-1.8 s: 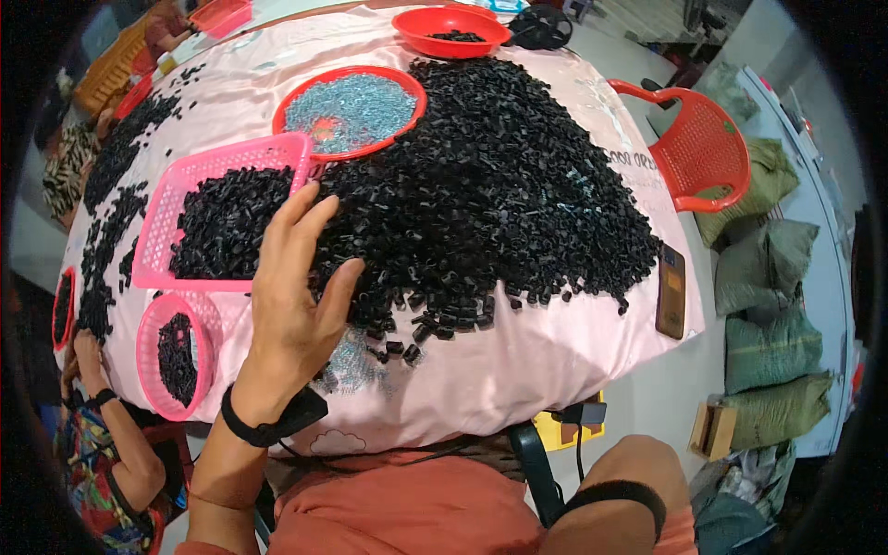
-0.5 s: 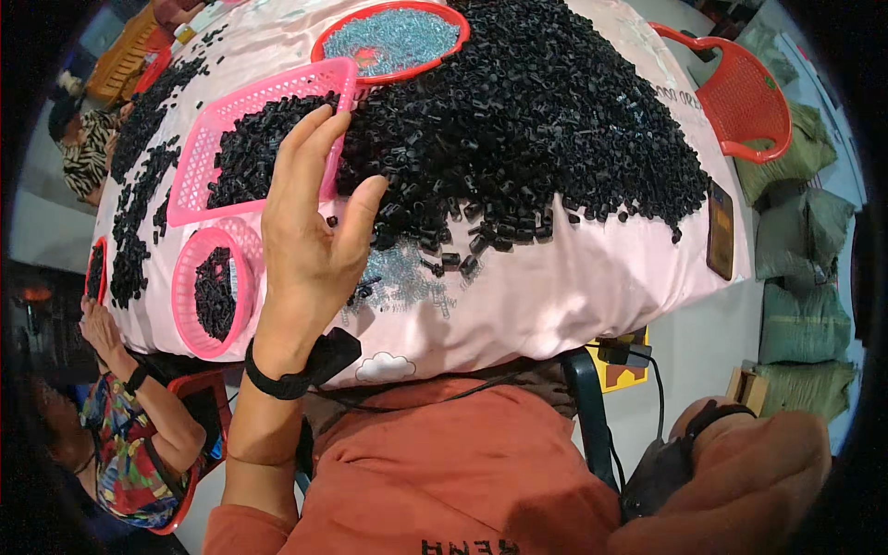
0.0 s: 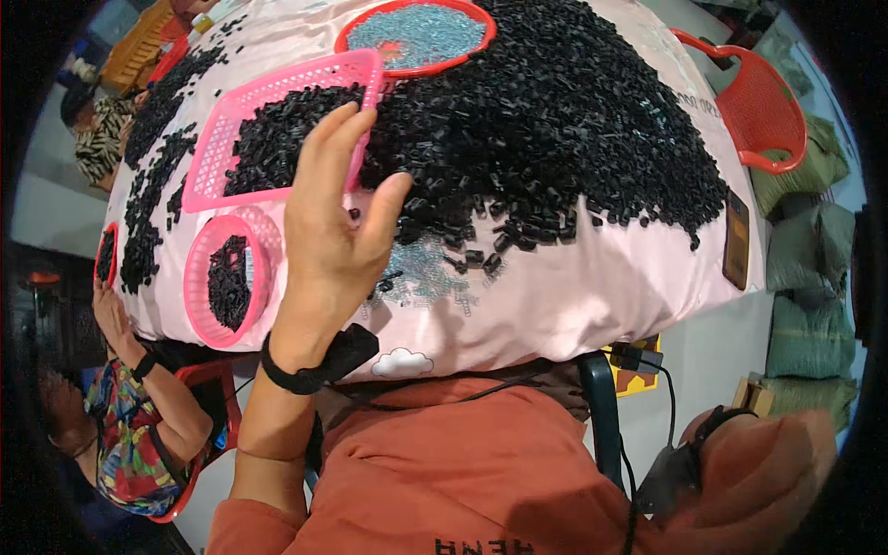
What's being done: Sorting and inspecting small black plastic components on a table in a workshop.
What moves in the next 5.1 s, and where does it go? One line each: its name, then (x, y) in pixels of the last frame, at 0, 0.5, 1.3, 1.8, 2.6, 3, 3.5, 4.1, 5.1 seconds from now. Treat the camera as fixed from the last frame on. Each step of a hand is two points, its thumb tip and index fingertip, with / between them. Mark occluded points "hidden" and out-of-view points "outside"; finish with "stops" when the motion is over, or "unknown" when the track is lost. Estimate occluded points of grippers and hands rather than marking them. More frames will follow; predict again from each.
small black plastic cap: hidden hidden hidden hidden hidden hidden (563, 176) (547, 221) (548, 221)
left hand: (393, 177)/(372, 113) (380, 170)/(358, 111) (374, 180)/(351, 130) (389, 191)/(375, 139) (492, 255)/(488, 246) (485, 247)/(490, 235) (449, 220)/(447, 210) (420, 230)/(418, 219) (492, 274)/(493, 258)
right hand: (735, 492)/(736, 427) (810, 349)/(807, 314) (595, 535)/(513, 446) outside (499, 475)/(448, 431) (575, 231)/(575, 211) (566, 181)/(559, 168) (557, 218)/(543, 210) (554, 220)/(538, 210)

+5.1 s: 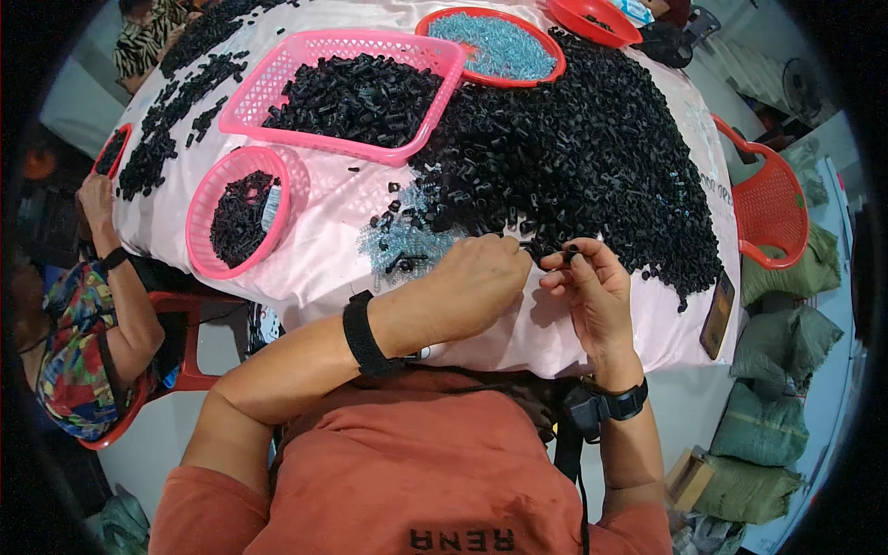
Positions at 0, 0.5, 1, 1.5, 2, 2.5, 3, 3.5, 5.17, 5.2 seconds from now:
small black plastic cap: (570, 254) (534, 253) (529, 257) (537, 255) (546, 254) (565, 247) (561, 249) (562, 250) hidden hidden
left hand: (507, 286)/(513, 272) (517, 238)/(524, 227) (524, 251)/(530, 239) (530, 261)/(531, 241) (524, 252)/(544, 218) (469, 225)/(472, 219) (491, 194)/(509, 181) (493, 243)/(494, 234) (540, 241)/(545, 232) (541, 242)/(546, 233)
right hand: (576, 254)/(564, 242) (542, 257)/(531, 246) (531, 264)/(523, 254) (531, 269)/(523, 255) (544, 263)/(533, 250) (564, 252)/(554, 240) (562, 249)/(559, 241) (562, 248)/(556, 238) (542, 258)/(536, 244) (543, 258)/(537, 244)

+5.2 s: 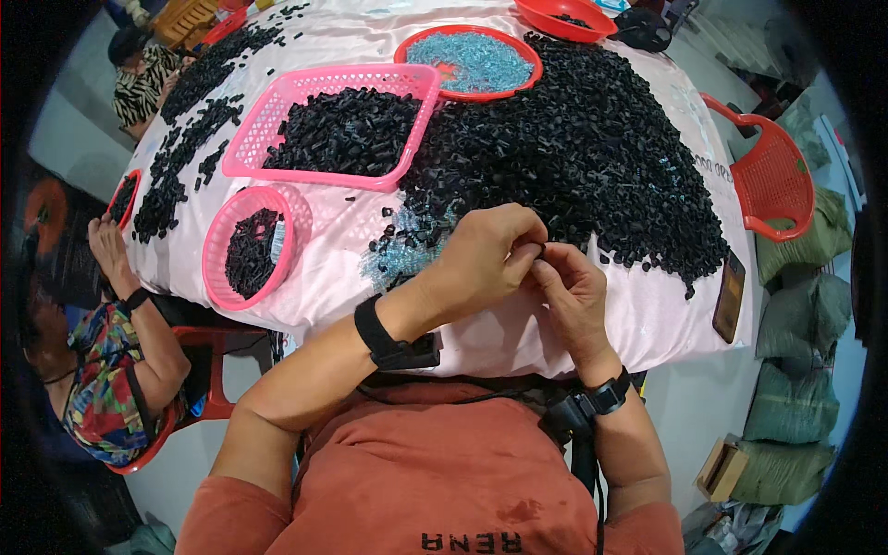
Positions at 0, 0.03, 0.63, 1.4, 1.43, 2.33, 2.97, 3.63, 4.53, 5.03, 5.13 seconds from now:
left hand: (531, 247)/(535, 237) (533, 248)/(537, 238) (538, 269)/(553, 243) (534, 272)/(551, 233) (535, 272)/(551, 233) (539, 275)/(550, 242) (536, 273)/(548, 242) (404, 112)/(403, 81) (489, 236)/(489, 228) (523, 257)/(527, 241) (520, 259)/(526, 243)
right hand: (537, 263)/(530, 250) (538, 262)/(531, 250) (551, 255)/(537, 252) (545, 259)/(532, 256) (545, 259)/(532, 256) (550, 255)/(535, 263) (549, 256)/(533, 263) (553, 252)/(538, 249) (561, 246)/(549, 231) (536, 263)/(536, 247) (537, 262)/(539, 247)

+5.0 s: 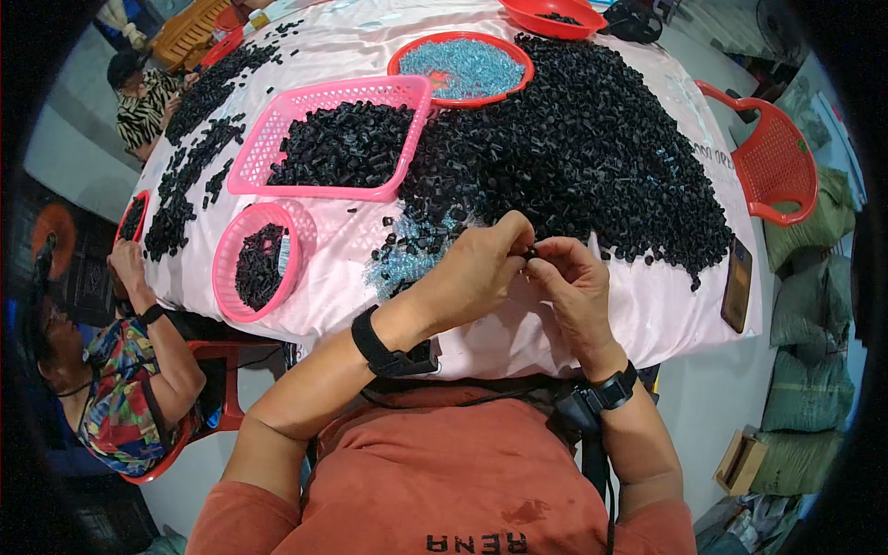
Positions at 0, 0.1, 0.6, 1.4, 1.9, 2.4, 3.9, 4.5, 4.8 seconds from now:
small black plastic cap: (529, 254) (531, 255) (542, 252) (534, 260) (534, 254) (534, 249) (540, 249) stops
left hand: (521, 258)/(524, 242) (519, 261)/(523, 244) (504, 269)/(500, 261) (529, 250)/(533, 243) (540, 254)/(543, 243) (517, 239)/(520, 231) (497, 234)/(501, 225) (494, 230)/(504, 222) (491, 241)/(499, 233)
right hand: (535, 264)/(535, 248) (536, 262)/(537, 247) (549, 252)/(544, 243) (533, 264)/(533, 249) (534, 261)/(533, 251) (539, 257)/(536, 242) (538, 255)/(540, 233) (543, 254)/(544, 232) (544, 252)/(539, 240)

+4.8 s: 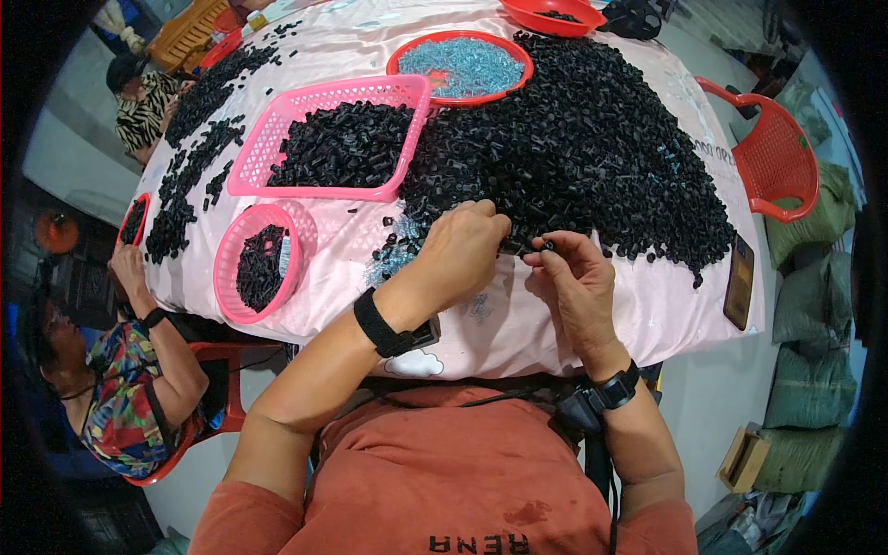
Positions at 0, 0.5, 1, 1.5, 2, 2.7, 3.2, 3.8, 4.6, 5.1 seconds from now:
left hand: (493, 240)/(500, 232) (490, 243)/(500, 233) (485, 235)/(493, 229) (501, 255)/(503, 249) (535, 237)/(539, 231) (540, 243)/(543, 234) (535, 270)/(555, 236) (533, 273)/(548, 235) (530, 277)/(543, 248) (421, 133)/(413, 104)
right hand: (546, 251)/(541, 239) (541, 255)/(539, 237) (550, 248)/(542, 232) (543, 251)/(537, 241) (536, 256)/(528, 247) (542, 256)/(528, 249) (547, 254)/(534, 253) (543, 255)/(531, 262) (545, 255)/(533, 266) (552, 244)/(536, 246)

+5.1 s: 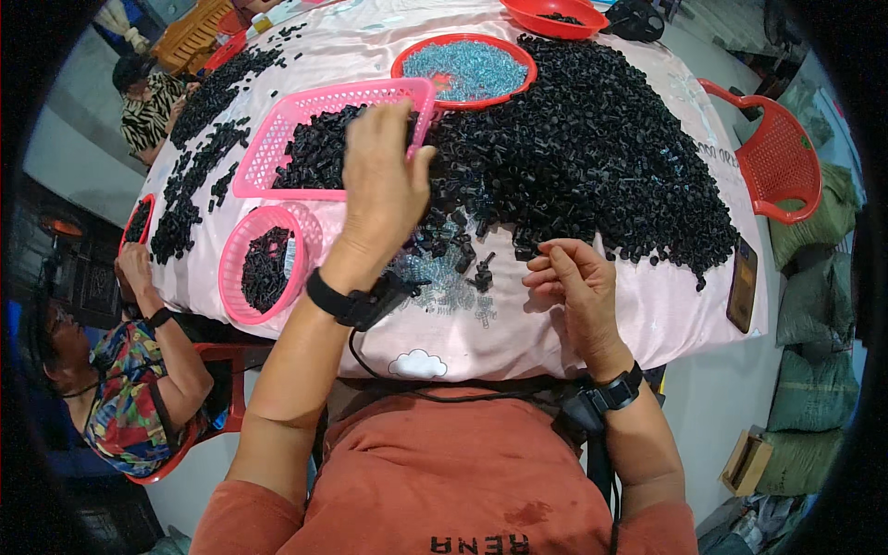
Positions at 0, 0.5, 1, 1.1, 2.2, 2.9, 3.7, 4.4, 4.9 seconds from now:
small black plastic cap: hidden hidden (526, 252) (526, 258) (544, 251) (554, 246) (541, 253) (534, 254) (530, 257)
left hand: (424, 137)/(417, 108) (483, 234)/(481, 223) (512, 256)/(516, 241) (518, 259)/(522, 246) (470, 303)/(474, 297) (490, 310)/(496, 299) (494, 262)/(502, 250) (500, 248)/(505, 240) (523, 246)/(528, 241)
right hand: (555, 247)/(539, 248) (550, 251)/(537, 248) (538, 258)/(532, 247) (535, 259)/(530, 248) (549, 254)/(537, 247) (559, 246)/(550, 241) (547, 255)/(533, 241) (537, 259)/(526, 248) (535, 264)/(524, 252)

